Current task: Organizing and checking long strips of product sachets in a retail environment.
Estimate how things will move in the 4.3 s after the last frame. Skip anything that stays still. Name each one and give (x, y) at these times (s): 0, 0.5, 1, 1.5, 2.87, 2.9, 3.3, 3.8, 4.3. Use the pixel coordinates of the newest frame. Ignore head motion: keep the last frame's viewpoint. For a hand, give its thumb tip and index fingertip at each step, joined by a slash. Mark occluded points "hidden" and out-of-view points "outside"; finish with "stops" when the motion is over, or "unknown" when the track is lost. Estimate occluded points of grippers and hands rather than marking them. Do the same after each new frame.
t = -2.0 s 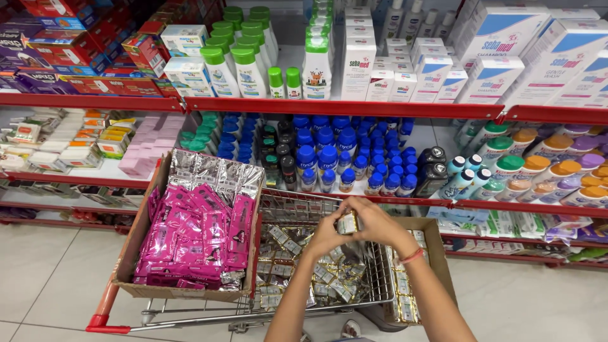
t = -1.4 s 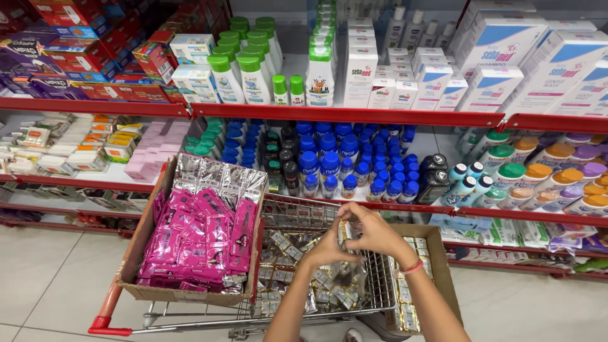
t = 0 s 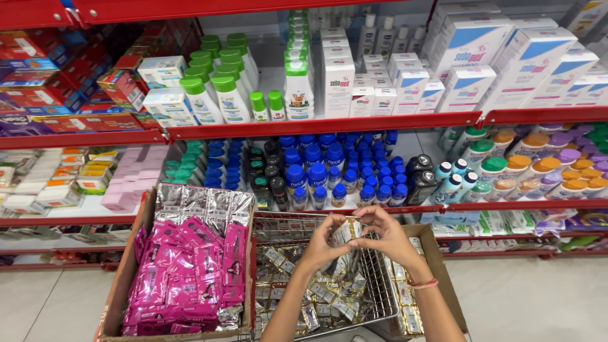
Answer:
white and gold sachet strip: (348, 237) (347, 239) (355, 237) (385, 216) (424, 290) (428, 290) (450, 286) (441, 280) (456, 260)
left hand: (352, 248)/(348, 222) (351, 245)/(353, 219) (362, 234)/(359, 210) (375, 264)/(363, 241) (415, 294)/(401, 295) (417, 295)/(403, 294) (451, 312)/(436, 310) (439, 312)/(423, 309) (439, 309)/(426, 290)
right hand: (354, 244)/(357, 216) (363, 238)/(359, 226) (351, 245)/(350, 226) (396, 192)/(391, 187) (441, 262)/(435, 258) (443, 262)/(437, 258) (448, 251)/(445, 244) (442, 245)/(436, 239) (472, 230)/(466, 224)

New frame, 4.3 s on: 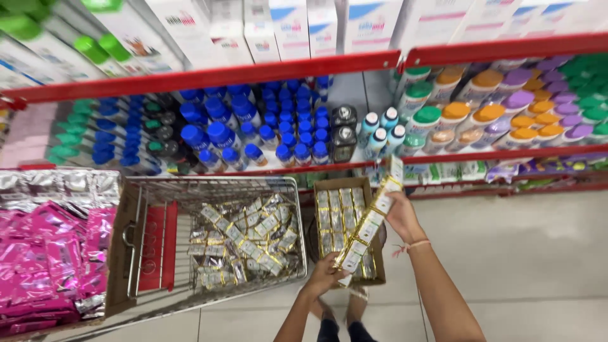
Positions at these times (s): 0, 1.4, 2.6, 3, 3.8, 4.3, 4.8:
white and gold sachet strip: (371, 224) (371, 226) (387, 200) (400, 206) (426, 164) (423, 191) (383, 226)
left hand: (348, 273)/(342, 253) (391, 211)/(377, 201) (359, 259)/(344, 258) (351, 259)/(342, 258) (368, 226)/(362, 207) (365, 224)/(356, 194) (405, 213)/(388, 170)
right hand: (387, 194)/(385, 186) (364, 229)/(366, 208) (417, 152)/(418, 136) (463, 133)/(469, 112) (497, 111)/(500, 87) (511, 153)/(504, 152) (397, 215)/(399, 209)

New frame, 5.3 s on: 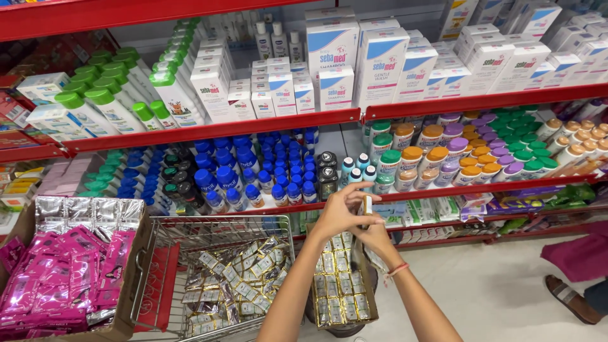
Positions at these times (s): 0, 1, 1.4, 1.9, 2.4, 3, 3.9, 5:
white and gold sachet strip: (368, 220) (355, 264) (351, 278) (354, 272) (356, 275) (350, 261) (348, 282) (348, 282)
white and gold sachet strip: (237, 283) (237, 283) (237, 283) (237, 283) (237, 283) (237, 283) (251, 286) (217, 230)
left hand: (378, 223)/(372, 184) (351, 300)/(349, 308) (346, 305)/(344, 309) (358, 304)/(351, 297) (361, 322)/(353, 307) (351, 292)/(344, 283) (251, 287)/(248, 285) (194, 207)/(216, 220)
right hand: (347, 224)/(350, 212) (353, 223)/(354, 228) (341, 248)/(359, 246) (338, 246)/(345, 226) (347, 256)/(341, 250) (346, 247)/(336, 236) (261, 288)/(251, 272) (218, 211)/(219, 215)

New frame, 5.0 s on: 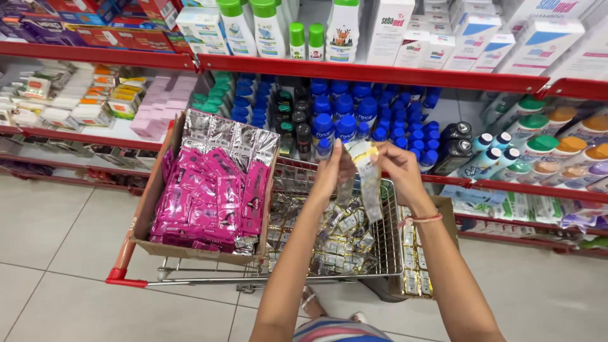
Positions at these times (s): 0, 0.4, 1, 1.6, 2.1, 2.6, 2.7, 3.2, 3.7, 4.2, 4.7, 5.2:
white and gold sachet strip: (361, 176) (355, 191) (373, 176) (372, 177) (366, 173) (374, 165) (375, 166) (373, 163) (363, 158) (401, 111) (390, 169) (382, 165)
left hand: (338, 144)/(353, 164) (371, 149)/(377, 139) (369, 122)/(375, 120) (370, 112)/(379, 124) (381, 105)/(384, 111) (378, 96)/(385, 97) (377, 93)/(384, 95) (388, 81)/(384, 77) (384, 89)/(376, 84) (374, 170)/(361, 146) (354, 168)/(349, 149) (394, 155)/(392, 134)
right hand: (376, 155)/(374, 159) (399, 140)/(367, 155) (380, 149)/(375, 140) (391, 137)/(383, 129) (406, 100)/(395, 101) (413, 97)/(422, 91) (410, 98)/(422, 91) (412, 76)/(410, 64) (401, 87)/(402, 79) (493, 32)/(493, 31) (466, 137)/(468, 139) (387, 172)/(389, 143)

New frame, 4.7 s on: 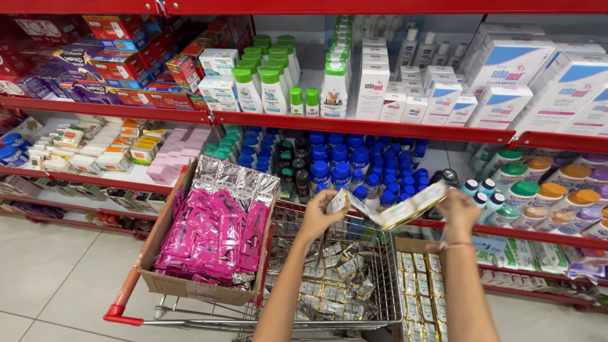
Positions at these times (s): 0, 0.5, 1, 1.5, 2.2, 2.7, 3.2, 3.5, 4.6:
white and gold sachet strip: (380, 217) (370, 212) (379, 213) (396, 209) (429, 287) (415, 304) (413, 302) (412, 302) (418, 302)
left hand: (345, 213)/(341, 197) (379, 202)/(377, 183) (389, 176)/(385, 166) (376, 170)/(385, 165) (400, 245)/(412, 247) (396, 277)/(397, 283) (402, 292)/(398, 283) (406, 294)/(401, 283) (330, 295)/(335, 289)
right hand: (450, 190)/(452, 192) (376, 219)/(378, 192) (364, 218)/(370, 206) (401, 254)/(411, 239) (446, 326)/(458, 301) (422, 328)/(425, 303) (416, 337)/(420, 313) outside (366, 300)/(362, 290)

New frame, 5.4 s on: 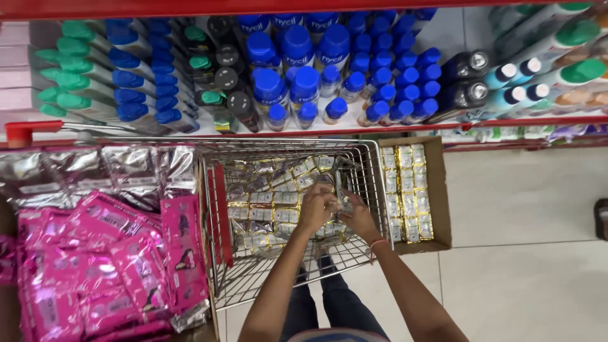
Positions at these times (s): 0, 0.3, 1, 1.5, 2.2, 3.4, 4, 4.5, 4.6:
white and gold sachet strip: (334, 199) (340, 217) (385, 218) (412, 265) (432, 219) (387, 250) (400, 283) (407, 280) (394, 267)
left hand: (338, 206)/(333, 200) (343, 210)/(337, 205) (374, 229)/(366, 203) (386, 224)/(362, 191) (413, 222)/(405, 201) (504, 209)/(483, 102) (562, 221)/(510, 155) (573, 200)/(571, 131) (555, 192)/(555, 118)
right hand: (340, 214)/(343, 188) (352, 208)/(349, 196) (459, 206)/(451, 189) (482, 215)/(466, 206) (554, 160)/(551, 143) (405, 200)/(405, 183) (448, 192)/(456, 164) (484, 190)/(479, 147) (468, 174)/(465, 137)

